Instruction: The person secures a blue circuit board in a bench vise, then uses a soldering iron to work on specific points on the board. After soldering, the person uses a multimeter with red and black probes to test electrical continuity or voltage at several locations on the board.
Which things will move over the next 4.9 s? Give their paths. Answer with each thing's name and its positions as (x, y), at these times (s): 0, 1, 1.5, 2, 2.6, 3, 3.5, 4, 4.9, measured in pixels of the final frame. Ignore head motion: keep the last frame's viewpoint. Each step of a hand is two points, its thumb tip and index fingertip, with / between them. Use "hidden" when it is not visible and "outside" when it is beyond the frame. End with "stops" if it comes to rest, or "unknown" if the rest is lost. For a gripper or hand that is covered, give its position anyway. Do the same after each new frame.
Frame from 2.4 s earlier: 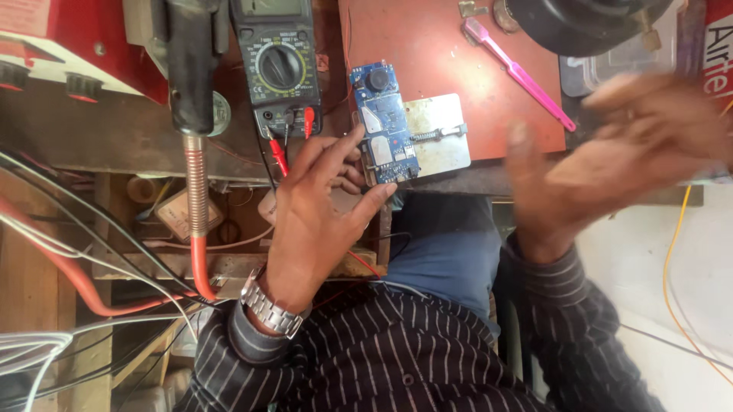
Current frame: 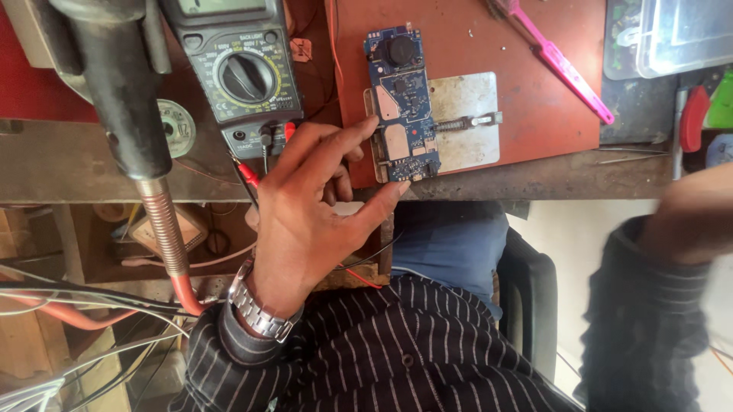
blue circuit board: (402, 105) (408, 102) (411, 102) (415, 104) (413, 109) (415, 113) (417, 113) (420, 114) (425, 115)
left hand: (397, 189)/(371, 121) (395, 185)/(375, 117) (396, 185)/(376, 125) (400, 189)/(378, 125) (400, 195)/(379, 131) (401, 202)/(380, 138) (402, 202)/(382, 138) (403, 201)/(384, 138) (408, 202)/(389, 138)
right hand: (666, 125)/(724, 99) (476, 132)/(472, 99) (479, 127)/(476, 109) (484, 129)/(478, 110) (486, 132)/(479, 114) (488, 138)/(482, 120) (485, 138)/(484, 120) (489, 138)/(487, 120) (492, 142)/(495, 124)

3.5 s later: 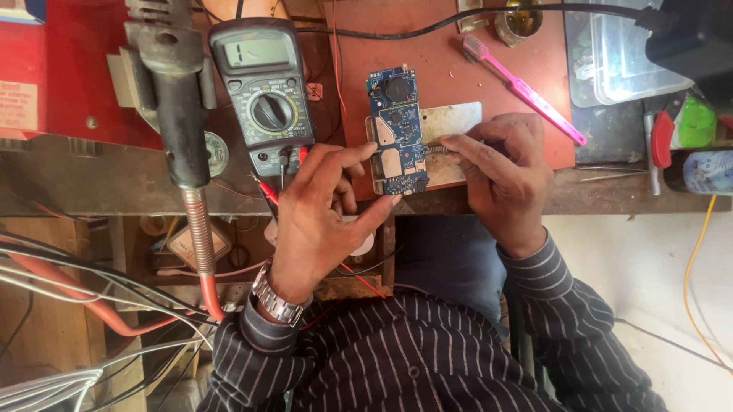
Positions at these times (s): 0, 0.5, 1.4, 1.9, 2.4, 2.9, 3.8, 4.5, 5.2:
blue circuit board: (397, 130) (399, 131) (403, 132) (402, 133) (400, 132) (399, 135) (398, 136) (396, 142) (393, 147)
left hand: (389, 201)/(371, 149) (390, 201)/(372, 149) (394, 201)/(376, 149) (392, 201)/(374, 152) (391, 200)/(372, 151) (390, 203)/(372, 156) (388, 204)/(371, 155) (390, 209)/(369, 158) (387, 217)/(365, 160)
right hand: (455, 150)/(450, 134) (458, 150)/(452, 134) (460, 153)/(457, 136) (459, 154)/(453, 136) (457, 152)/(452, 136) (470, 161)/(433, 144) (466, 163)/(432, 144) (470, 166)/(431, 149) (451, 163)/(444, 140)

